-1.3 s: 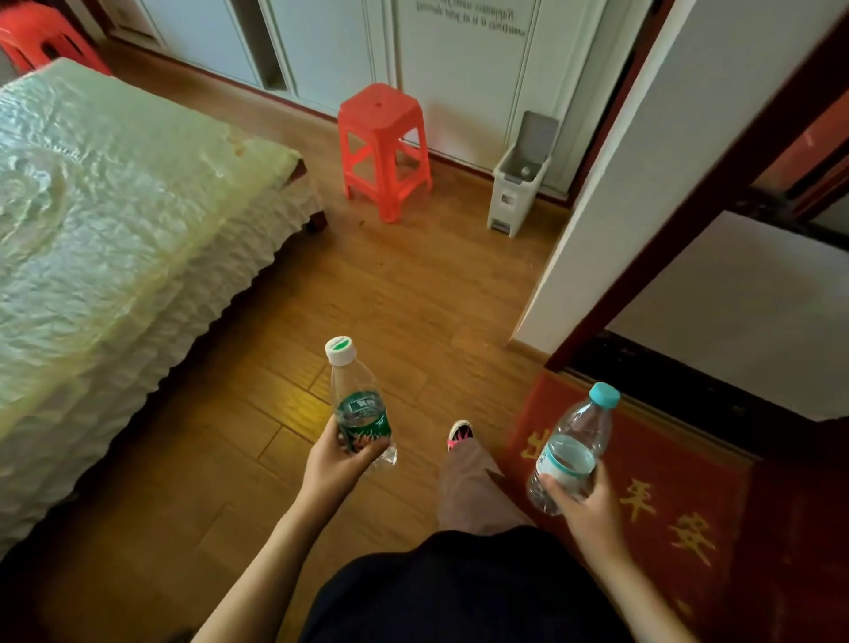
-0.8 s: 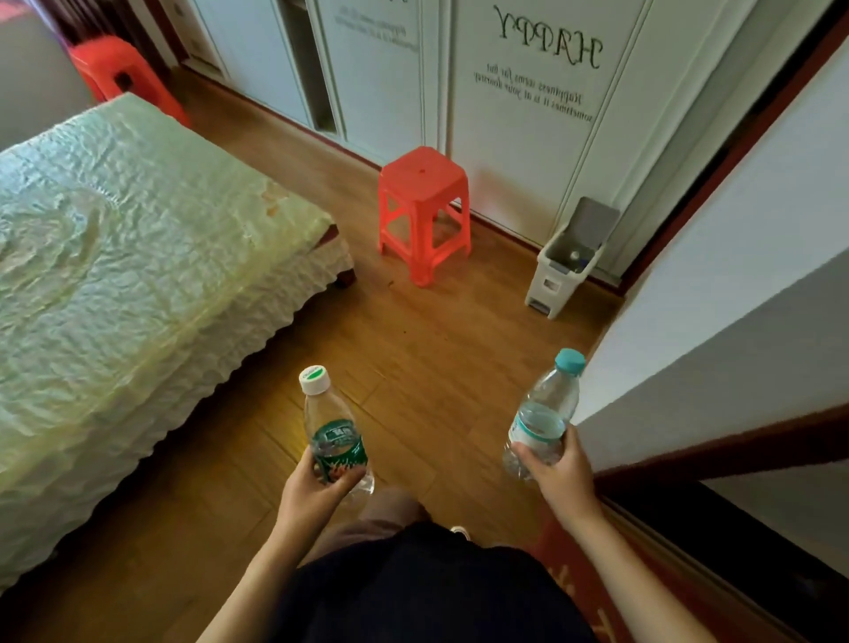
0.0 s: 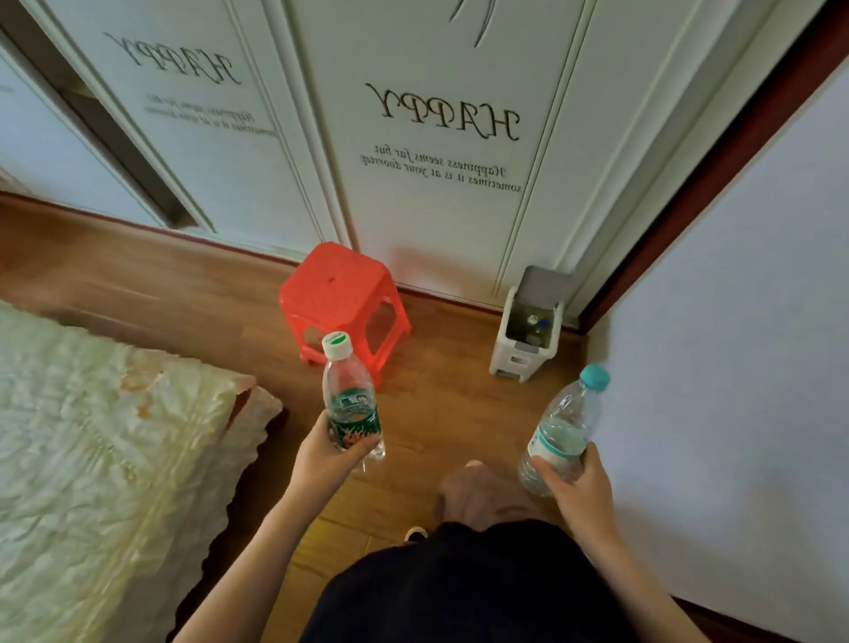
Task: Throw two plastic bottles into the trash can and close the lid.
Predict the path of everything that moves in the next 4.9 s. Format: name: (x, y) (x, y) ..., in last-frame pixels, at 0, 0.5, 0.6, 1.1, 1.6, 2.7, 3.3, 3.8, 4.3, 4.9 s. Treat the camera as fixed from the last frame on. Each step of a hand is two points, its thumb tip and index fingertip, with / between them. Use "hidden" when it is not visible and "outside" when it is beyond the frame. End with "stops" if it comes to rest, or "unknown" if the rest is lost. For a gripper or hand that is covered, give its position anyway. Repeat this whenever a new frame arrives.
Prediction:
clear bottle with white cap and green label: (352, 402) (426, 238) (435, 218) (503, 227) (548, 303) (535, 342) (543, 321) stops
clear bottle with teal cap: (564, 431) (582, 211) (584, 184) (599, 212) (588, 296) (582, 309) (571, 284) (532, 292) (523, 304) (524, 294)
left hand: (381, 440)/(359, 413) (442, 276)/(425, 258) (447, 256)/(432, 239) (495, 256)/(495, 239) (545, 323)/(546, 307) (532, 353)/(530, 343) (523, 310)/(525, 305) (508, 311)/(508, 295) stops
right hand: (532, 458)/(563, 432) (547, 278)/(569, 269) (548, 255)/(570, 246) (563, 270)/(582, 278) (557, 335)/(577, 336) (557, 343)/(570, 348) (548, 321)/(561, 324) (514, 322)/(525, 320) (508, 336)/(516, 335) (512, 319)/(518, 323)

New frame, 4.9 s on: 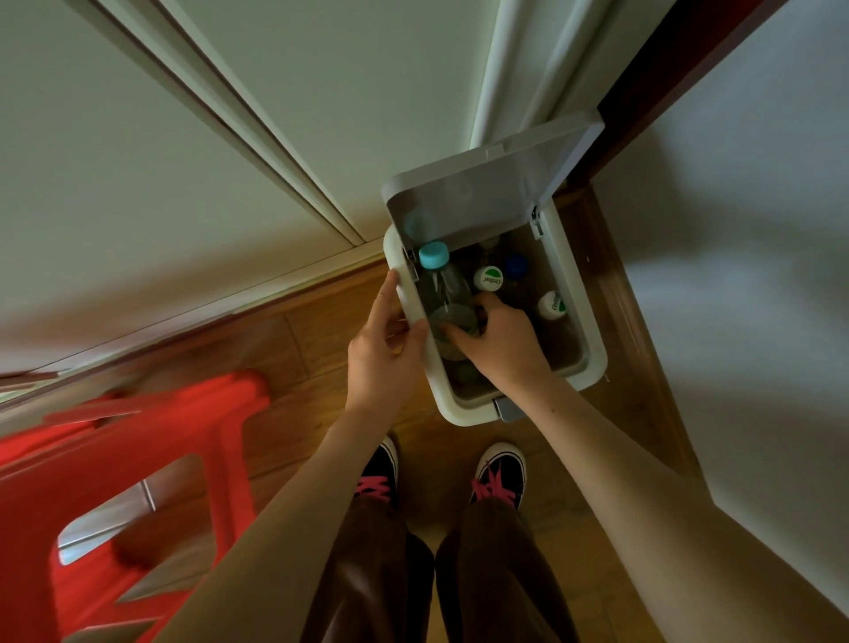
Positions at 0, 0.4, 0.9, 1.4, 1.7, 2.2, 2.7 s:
clear bottle with teal cap: (448, 305) (462, 303) (484, 310) (484, 310) (484, 310) hidden hidden
grey hinged trash can lid: (488, 183) (488, 183) (488, 183) (487, 185) (518, 255) (497, 300) (494, 299)
left hand: (420, 323)/(390, 270) (419, 323)/(390, 270) (415, 317)/(396, 270) (383, 214)/(424, 193) (433, 282)/(450, 275) (469, 381)/(462, 328) (471, 379)/(462, 325)
right hand: (443, 322)/(460, 311) (459, 318)/(474, 314) (493, 304)/(507, 282) (590, 324)/(589, 290) (593, 326)/(590, 294) (601, 328)/(592, 298) (573, 338)/(584, 297)

